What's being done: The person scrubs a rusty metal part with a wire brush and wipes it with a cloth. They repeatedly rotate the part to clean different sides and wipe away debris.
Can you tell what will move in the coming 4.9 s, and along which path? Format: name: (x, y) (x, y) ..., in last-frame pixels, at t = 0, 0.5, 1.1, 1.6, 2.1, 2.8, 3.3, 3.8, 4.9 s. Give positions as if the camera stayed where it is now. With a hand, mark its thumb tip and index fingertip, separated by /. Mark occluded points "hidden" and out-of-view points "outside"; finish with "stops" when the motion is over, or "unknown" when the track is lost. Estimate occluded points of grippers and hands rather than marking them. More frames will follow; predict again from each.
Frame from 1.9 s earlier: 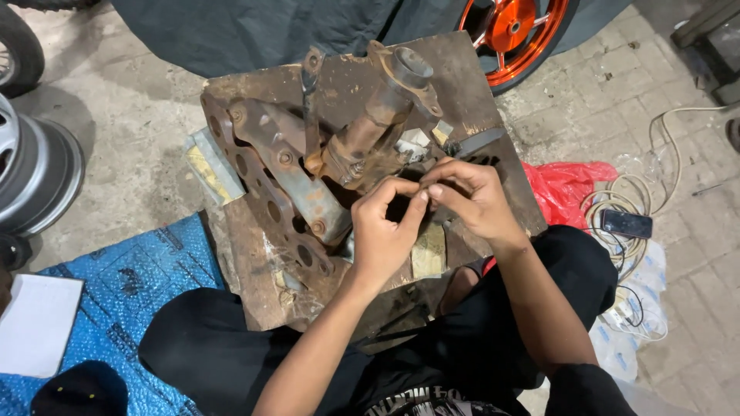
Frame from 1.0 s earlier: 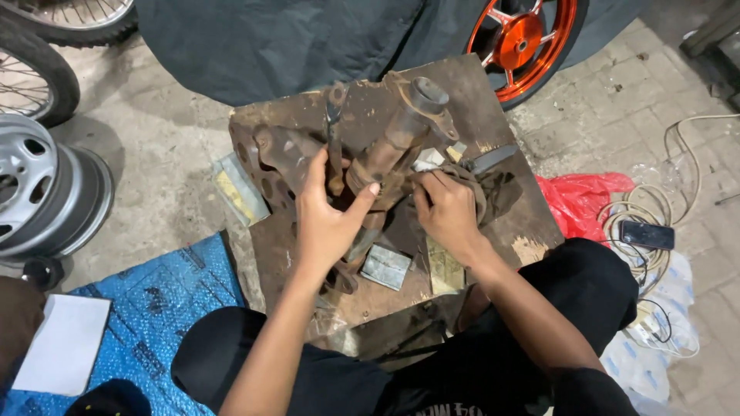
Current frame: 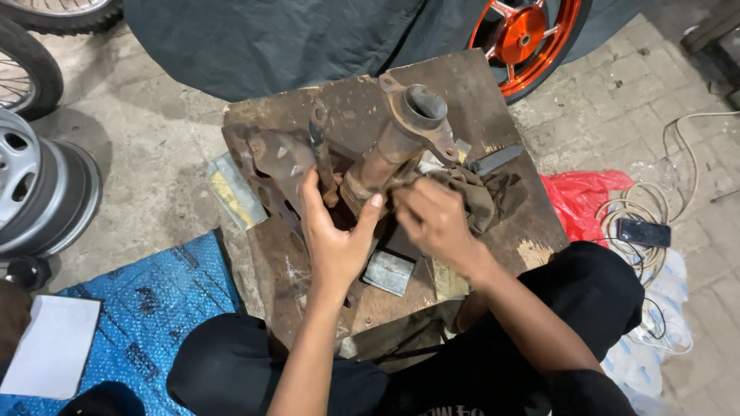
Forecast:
left hand: (379, 198)/(325, 164) (374, 198)/(324, 165) (342, 194)/(328, 166) (385, 201)/(326, 165) (382, 198)/(328, 165) stops
right hand: (398, 193)/(394, 197) (398, 190)/(396, 189) (403, 186)/(398, 191) (398, 199)/(399, 200) (388, 206)/(385, 205) (400, 189)/(396, 189) stops

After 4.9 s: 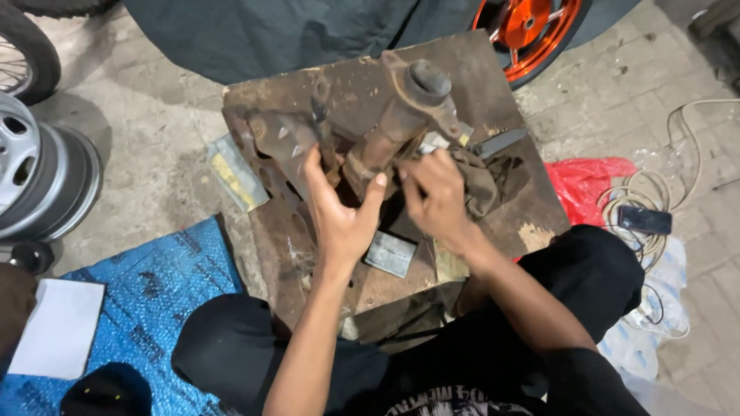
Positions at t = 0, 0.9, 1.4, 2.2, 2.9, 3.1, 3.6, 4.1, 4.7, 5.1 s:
dirty brown cloth: (478, 181) (478, 181) (478, 181) (478, 181) (478, 181) (478, 181) (478, 181) (484, 191) (459, 187) (426, 192)
small folded sandpaper piece: hidden hidden (400, 165) (406, 172) (411, 178) (425, 178) (486, 157) (517, 139) (466, 170) (440, 197)
left hand: (384, 177)/(325, 142) (386, 181)/(327, 146) (385, 177)/(332, 143) (386, 177)/(328, 142) (384, 176)/(325, 140) (379, 174)/(318, 137) (386, 197)/(368, 184) (486, 208)/(484, 182) (431, 201)/(432, 178) (427, 212)/(414, 191)
right hand: (403, 167)/(397, 166) (403, 173)/(401, 181) (407, 163)/(400, 165) (400, 172)/(397, 177) (422, 178)/(415, 178) (436, 178)/(426, 177) (499, 156)/(491, 150) (534, 142)/(526, 136) (476, 169)/(467, 168) (447, 192)/(438, 206)

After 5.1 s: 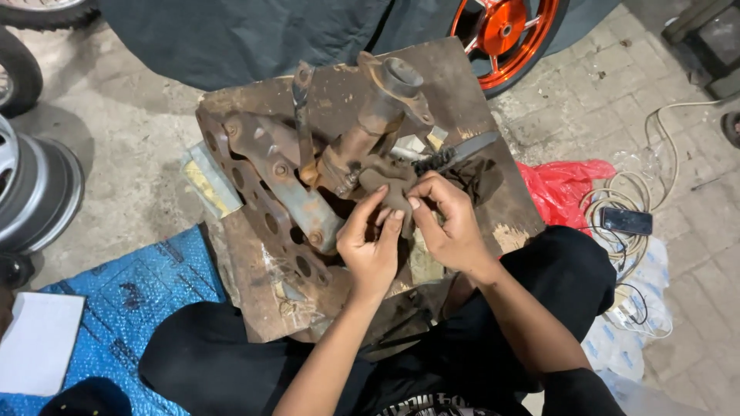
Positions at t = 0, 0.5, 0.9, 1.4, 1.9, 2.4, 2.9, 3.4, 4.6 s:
dirty brown cloth: (391, 191) (390, 192) (392, 187) (399, 185) (409, 183) (451, 184) stops
small folded sandpaper piece: (408, 196) (412, 195) (408, 201) (418, 198) (432, 185) (398, 163) (367, 175) hidden (365, 169)
left hand: (398, 212)/(384, 192) (385, 206)/(377, 195) (399, 204)/(387, 193) (404, 206)/(395, 195) (418, 198)/(412, 185) (413, 258)/(419, 235) (348, 166)/(304, 124) (334, 158)/(297, 135) (328, 173)/(298, 140)
right hand: (414, 192)/(407, 205) (423, 191)/(415, 199) (417, 193)/(406, 201) (432, 190)/(416, 200) (444, 182)/(434, 184) (402, 164)/(398, 163) (372, 174)/(367, 175) (356, 179)/(354, 181) (368, 168)/(365, 172)

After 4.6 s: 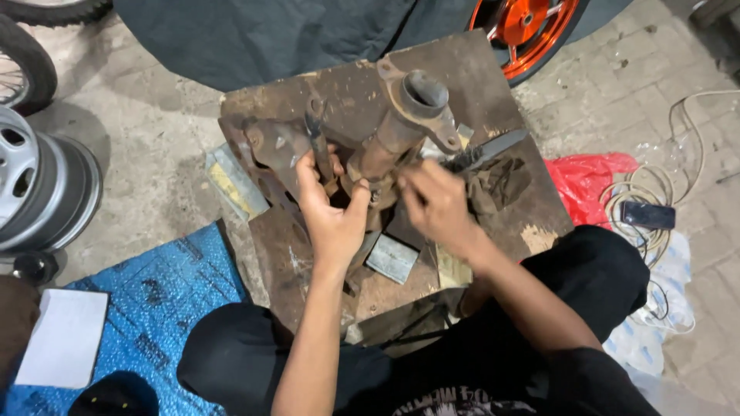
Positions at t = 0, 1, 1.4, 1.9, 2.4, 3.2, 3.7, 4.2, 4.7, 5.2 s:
small folded sandpaper piece: (397, 174) (386, 198) (395, 172) hidden hidden hidden (385, 196) (389, 186) (394, 177) (399, 171)
right hand: (400, 174)/(396, 177) (394, 194)/(384, 199) (403, 169)/(393, 174) (401, 177)/(397, 186) (395, 184)/(393, 190) (395, 183)/(392, 188) (391, 192)/(384, 195) (389, 185)/(384, 188) (397, 174)/(391, 176) (405, 170)/(399, 173)

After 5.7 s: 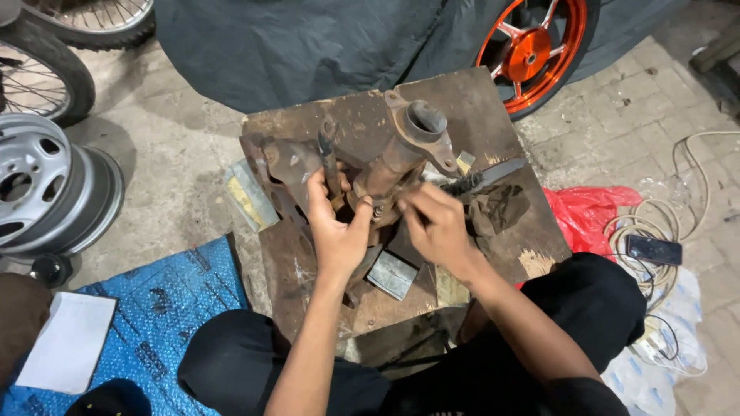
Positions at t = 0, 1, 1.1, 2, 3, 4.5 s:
small folded sandpaper piece: (415, 188) (447, 180) (433, 185) hidden (396, 193) (395, 194)
right hand: (403, 197)/(395, 200) (457, 179)/(454, 175) (440, 186)/(434, 183) (393, 202)/(390, 207) (401, 193)/(394, 195) (403, 194)/(394, 195)

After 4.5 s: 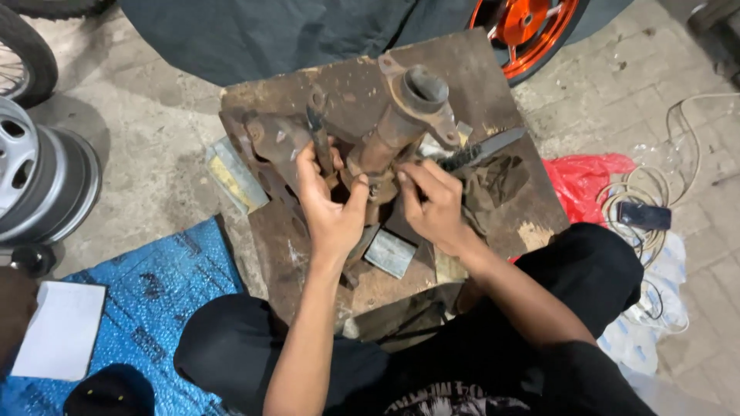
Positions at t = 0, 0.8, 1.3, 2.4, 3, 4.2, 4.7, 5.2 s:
dirty brown cloth: (487, 185) (487, 185) (487, 185) (487, 185) (490, 187) (439, 184) (453, 199) (433, 190)
small folded sandpaper piece: (397, 169) hidden hidden (493, 140) (494, 142) (435, 190) (453, 168) (434, 196)
left hand: (362, 178)/(330, 142) (362, 173)/(328, 135) (362, 175)/(328, 137) (427, 211)/(420, 192) (475, 189)/(466, 171) (428, 202)/(414, 189) (439, 214)/(426, 199) (423, 208)/(409, 197)
right hand: (405, 168)/(395, 170) (391, 176)/(385, 182) (392, 184)/(384, 185) (503, 139)/(497, 135) (504, 146)/(504, 133) (440, 190)/(442, 192) (459, 168)/(457, 167) (434, 200)/(443, 195)

